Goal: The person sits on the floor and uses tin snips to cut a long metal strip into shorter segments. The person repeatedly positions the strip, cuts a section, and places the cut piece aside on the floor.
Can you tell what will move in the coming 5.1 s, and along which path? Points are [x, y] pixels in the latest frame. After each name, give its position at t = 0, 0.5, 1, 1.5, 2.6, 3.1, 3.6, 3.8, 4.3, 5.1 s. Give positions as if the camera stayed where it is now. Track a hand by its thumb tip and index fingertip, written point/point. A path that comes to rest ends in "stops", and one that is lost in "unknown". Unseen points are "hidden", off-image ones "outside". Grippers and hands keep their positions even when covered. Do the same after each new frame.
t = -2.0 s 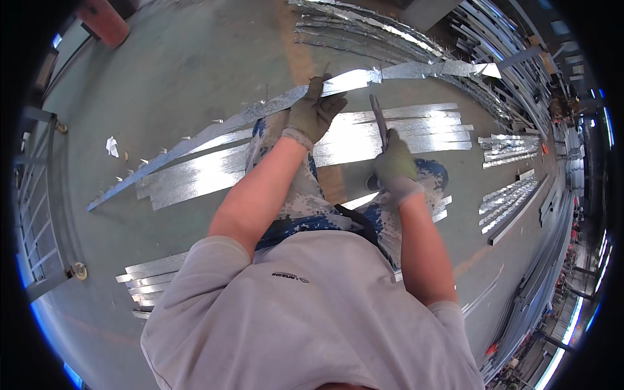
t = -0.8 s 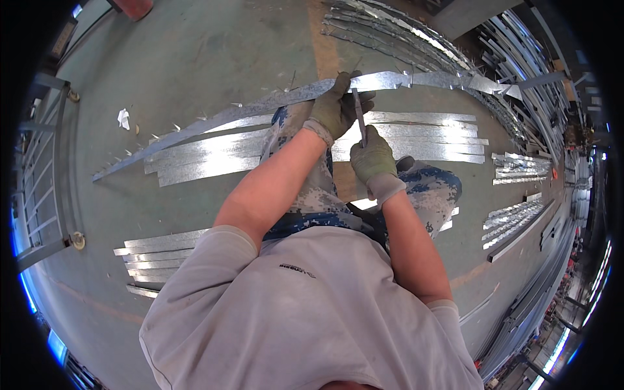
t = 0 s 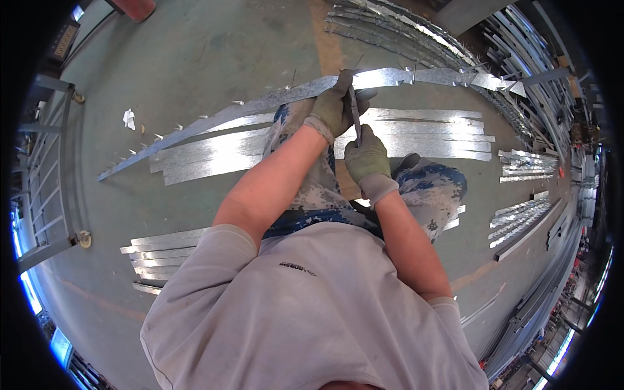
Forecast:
long spiked metal strip: [323, 85] [324, 84] [324, 84] [325, 85] [312, 86] [316, 89] [321, 89] [318, 86] [338, 80] [337, 83]
long-nose pliers: [356, 117] [359, 118] [358, 118] [358, 121] [357, 126] [360, 127] [364, 127] [363, 123] [433, 118] [403, 130]
left hand: [346, 69]/[360, 76] [345, 70]/[359, 74] [343, 70]/[361, 75] [363, 87]/[373, 94] [341, 73]/[356, 77] [331, 70]/[350, 74] [340, 73]/[359, 83] [341, 72]/[352, 76] [356, 66]/[370, 64] [353, 73]/[365, 69]
right hand: [353, 143]/[360, 131] [354, 143]/[362, 133] [352, 141]/[362, 130] [349, 138]/[359, 134] [366, 144]/[338, 136] [356, 145]/[344, 149] [355, 146]/[353, 151] [356, 138]/[352, 146] [430, 136]/[419, 132] [392, 143]/[391, 142]

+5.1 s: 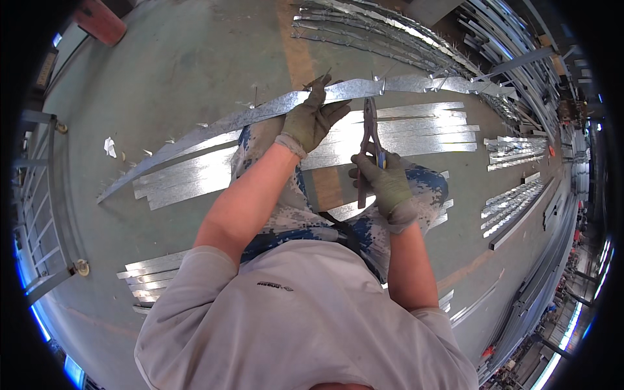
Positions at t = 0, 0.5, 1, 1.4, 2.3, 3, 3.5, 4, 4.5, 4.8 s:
long spiked metal strip: [296, 98] [298, 98] [297, 98] [298, 100] [292, 100] [279, 101] stops
long-nose pliers: [371, 139] [377, 136] [375, 134] [372, 133] [378, 121] [387, 113] [351, 132] [342, 129] [340, 136] [338, 132]
left hand: [313, 84]/[328, 78] [315, 85]/[327, 78] [316, 85]/[328, 79] [319, 87]/[330, 85] [310, 82]/[323, 81] [287, 82]/[308, 76] [288, 82]/[310, 77] stops
right hand: [359, 156]/[360, 153] [365, 155]/[370, 150] [359, 157]/[368, 146] [359, 162]/[362, 149] [380, 148]/[395, 134] [390, 146]/[402, 125] [348, 160]/[352, 140] [338, 153]/[344, 134] [326, 156]/[328, 144] [327, 157]/[332, 147]

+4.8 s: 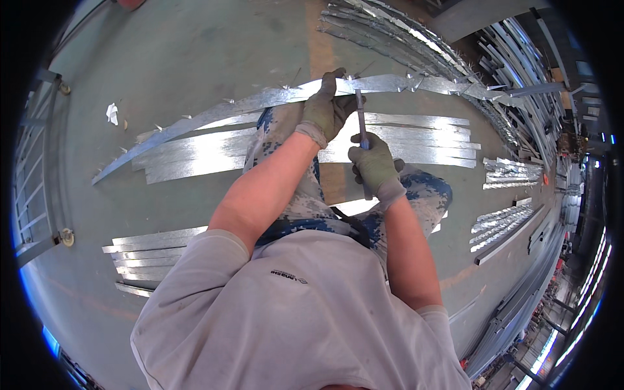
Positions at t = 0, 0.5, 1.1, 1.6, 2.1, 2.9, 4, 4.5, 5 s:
long spiked metal strip: [309, 91] [321, 87] [319, 90] [341, 85] [323, 90] stops
long-nose pliers: [363, 130] [377, 111] [386, 114] [433, 123] [395, 158] [398, 134] [395, 128] [399, 125] [394, 121]
left hand: [328, 73]/[343, 72] [347, 76]/[356, 75] [341, 73]/[349, 73] [363, 75]/[374, 74] [349, 76]/[359, 74] stops
right hand: [349, 152]/[353, 143] [378, 138]/[388, 130] [393, 137]/[401, 129] [439, 148]/[453, 137] [383, 173]/[381, 161] [387, 153]/[385, 147] [388, 149]/[395, 143] [393, 148]/[401, 141] [389, 147]/[403, 139]

